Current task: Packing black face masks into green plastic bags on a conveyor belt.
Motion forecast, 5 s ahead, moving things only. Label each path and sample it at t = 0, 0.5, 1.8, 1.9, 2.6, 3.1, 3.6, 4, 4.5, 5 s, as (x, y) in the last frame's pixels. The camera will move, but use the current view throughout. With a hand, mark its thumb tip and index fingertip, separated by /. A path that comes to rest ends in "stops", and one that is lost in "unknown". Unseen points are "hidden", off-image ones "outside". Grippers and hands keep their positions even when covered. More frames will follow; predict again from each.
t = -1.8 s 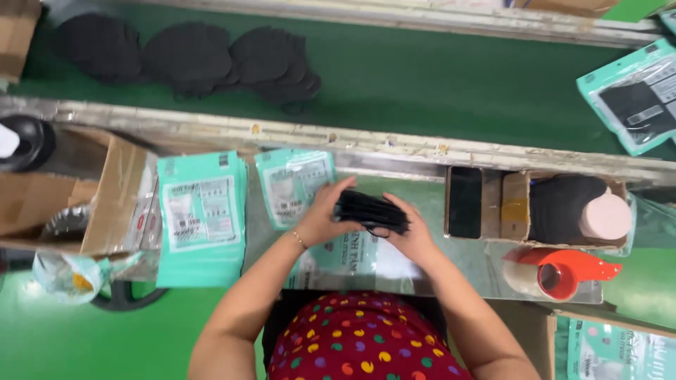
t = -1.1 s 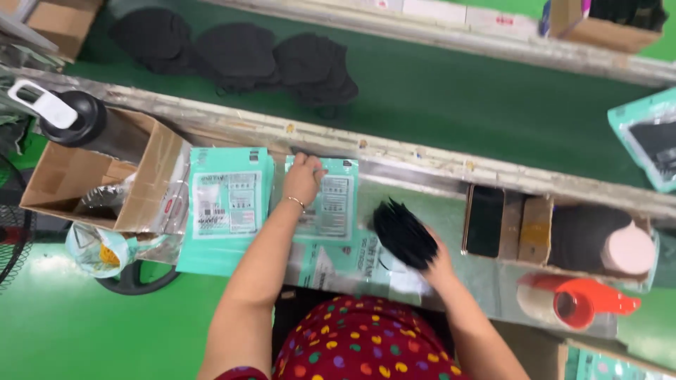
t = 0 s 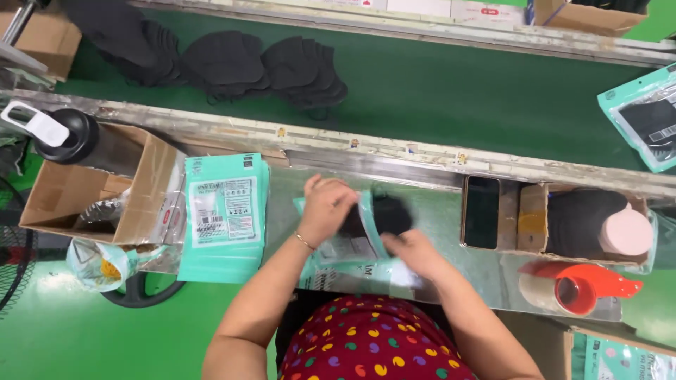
stack of black face masks: (378, 216) (365, 236) (534, 156) hidden hidden hidden hidden hidden hidden hidden
green plastic mask bag: (340, 230) (368, 241) (547, 146) outside hidden hidden hidden hidden hidden hidden
stack of black face masks: (303, 72) (303, 72) (303, 72) (303, 72) (405, 209) (394, 238) (397, 212) (395, 211) (373, 233) (384, 221)
green plastic mask bag: (224, 216) (224, 216) (224, 216) (224, 216) (224, 216) (224, 216) (236, 213) (233, 209) (310, 235) (322, 238)
left hand: (354, 197)/(355, 200) (377, 218)/(369, 211) (382, 153)/(385, 134) (395, 126)/(392, 98) (389, 234)/(390, 180) (337, 230)/(340, 205) (236, 176)/(225, 166) (235, 173)/(227, 172) (322, 229)/(331, 219) (349, 227)/(342, 195)
right hand: (389, 231)/(384, 222) (393, 231)/(386, 214) (568, 186)/(547, 197) (619, 191)/(618, 177) (404, 227)/(424, 188) (405, 237)/(403, 213) (397, 227)/(393, 213) (392, 237)/(389, 215) (367, 248)/(368, 224) (366, 245)/(365, 227)

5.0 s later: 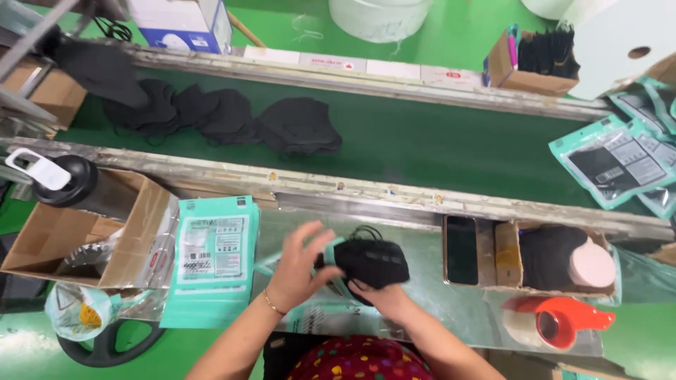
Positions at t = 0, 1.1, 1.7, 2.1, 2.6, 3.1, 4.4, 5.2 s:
stack of black face masks: (370, 262) (343, 295) (352, 306) (375, 296) outside hidden hidden hidden
green plastic mask bag: (312, 277) (341, 287) (356, 302) (376, 294) outside hidden hidden hidden
stack of black face masks: (298, 126) (298, 126) (298, 126) (298, 126) (377, 136) (431, 260) (359, 293) (365, 266)
green plastic mask bag: (212, 260) (212, 260) (212, 260) (212, 260) (212, 260) (212, 260) (212, 260) (257, 246)
left hand: (337, 267)/(329, 236) (344, 270)/(338, 264) (339, 279)/(339, 272) (376, 269)/(377, 261) (396, 168)/(392, 137) (392, 264)/(422, 251) (334, 284)/(341, 265) (281, 246)/(285, 238)
right hand: (353, 286)/(352, 269) (364, 290)/(362, 276) (355, 292)/(367, 285) (397, 285)/(406, 281) (578, 224)/(561, 218) (433, 248)/(443, 226) (360, 287)/(355, 263) (363, 282)/(360, 266)

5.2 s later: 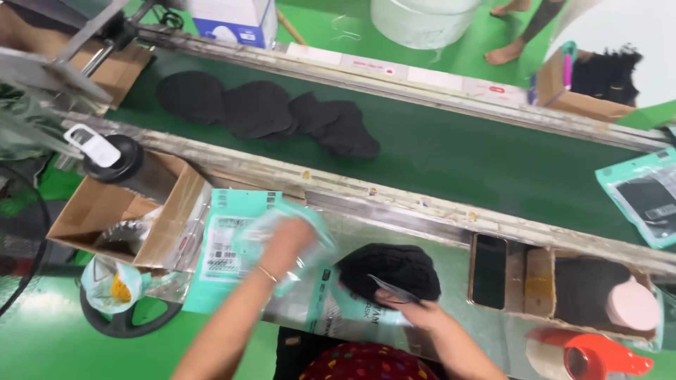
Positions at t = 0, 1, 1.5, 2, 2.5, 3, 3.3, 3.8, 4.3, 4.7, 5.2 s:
stack of black face masks: (389, 273) (391, 297) (378, 310) (387, 322) (394, 320) (393, 303) (667, 201) outside stops
green plastic mask bag: (287, 241) (355, 298) (365, 301) (390, 315) (400, 324) (405, 309) (675, 206) outside stops
stack of black face masks: (336, 125) (336, 125) (336, 125) (336, 125) (336, 125) (336, 125) (336, 125) (414, 140) (409, 143) (409, 142) (415, 161)
left hand: (308, 243)/(312, 236) (369, 272)/(368, 272) (373, 272)/(371, 269) (371, 286)/(367, 276) (370, 292)/(369, 286) (361, 274)/(361, 269) (363, 222)/(358, 197) (438, 182)/(429, 133) (434, 178)/(427, 137) (432, 176)/(426, 136) (410, 172)/(435, 159)
right hand: (385, 289)/(383, 272) (367, 320)/(364, 300) (367, 304)/(365, 297) (378, 305)/(381, 298) (381, 293)/(382, 285) (396, 286)/(400, 284) (594, 251)/(578, 247) (399, 297)/(400, 284) (439, 242)/(469, 209) (425, 252)/(425, 227) (446, 275)/(481, 246)

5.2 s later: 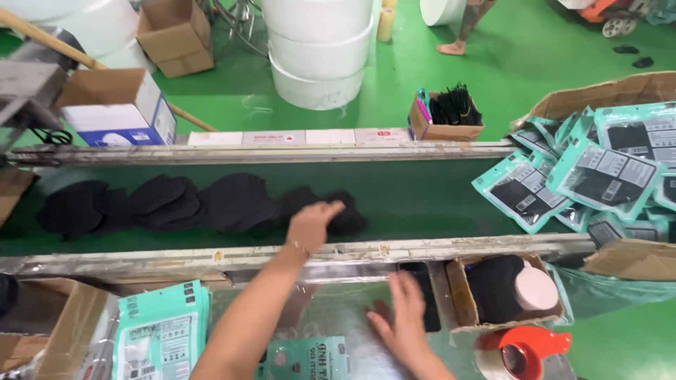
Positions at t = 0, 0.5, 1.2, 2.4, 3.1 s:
stack of black face masks: (323, 211) (312, 338) (317, 356) (316, 325) (310, 343)
green plastic mask bag: (158, 343) (158, 343) (158, 343) (205, 328) (272, 362)
left hand: (322, 222)/(340, 204) (300, 355)/(297, 305) (306, 366)/(295, 315) (212, 311)/(212, 307) (277, 328)/(276, 324)
right hand: (373, 312)/(392, 275) (325, 364)/(327, 308) (328, 362)/(324, 333) (316, 354)/(312, 334) (306, 374)/(297, 351)

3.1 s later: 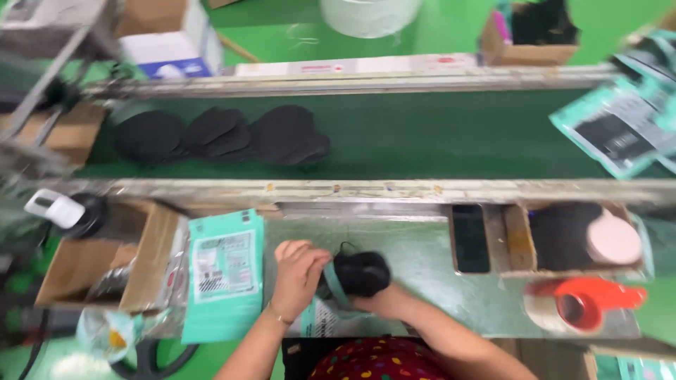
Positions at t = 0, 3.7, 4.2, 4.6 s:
stack of black face masks: (357, 274) outside outside outside
green plastic mask bag: (322, 287) outside outside outside
left hand: (326, 259)/(325, 255) (469, 341)/(503, 345) unknown
right hand: (352, 302)/(343, 281) (567, 183)/(551, 175) (382, 251)/(380, 247) (381, 250)/(379, 245)

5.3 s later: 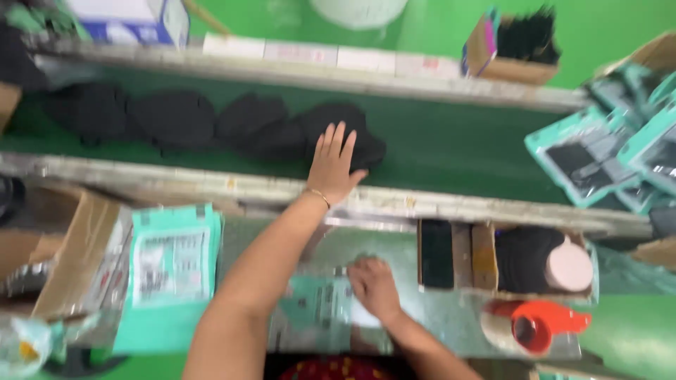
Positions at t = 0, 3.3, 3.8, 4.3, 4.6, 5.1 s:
stack of black face masks: (340, 135) (383, 248) (419, 251) (443, 243) (401, 302) (410, 323)
right hand: (351, 278)/(349, 271) (381, 271)/(385, 269) (419, 272)/(440, 256) (433, 272)/(453, 254) (402, 312)/(407, 286) (404, 344)/(406, 319)

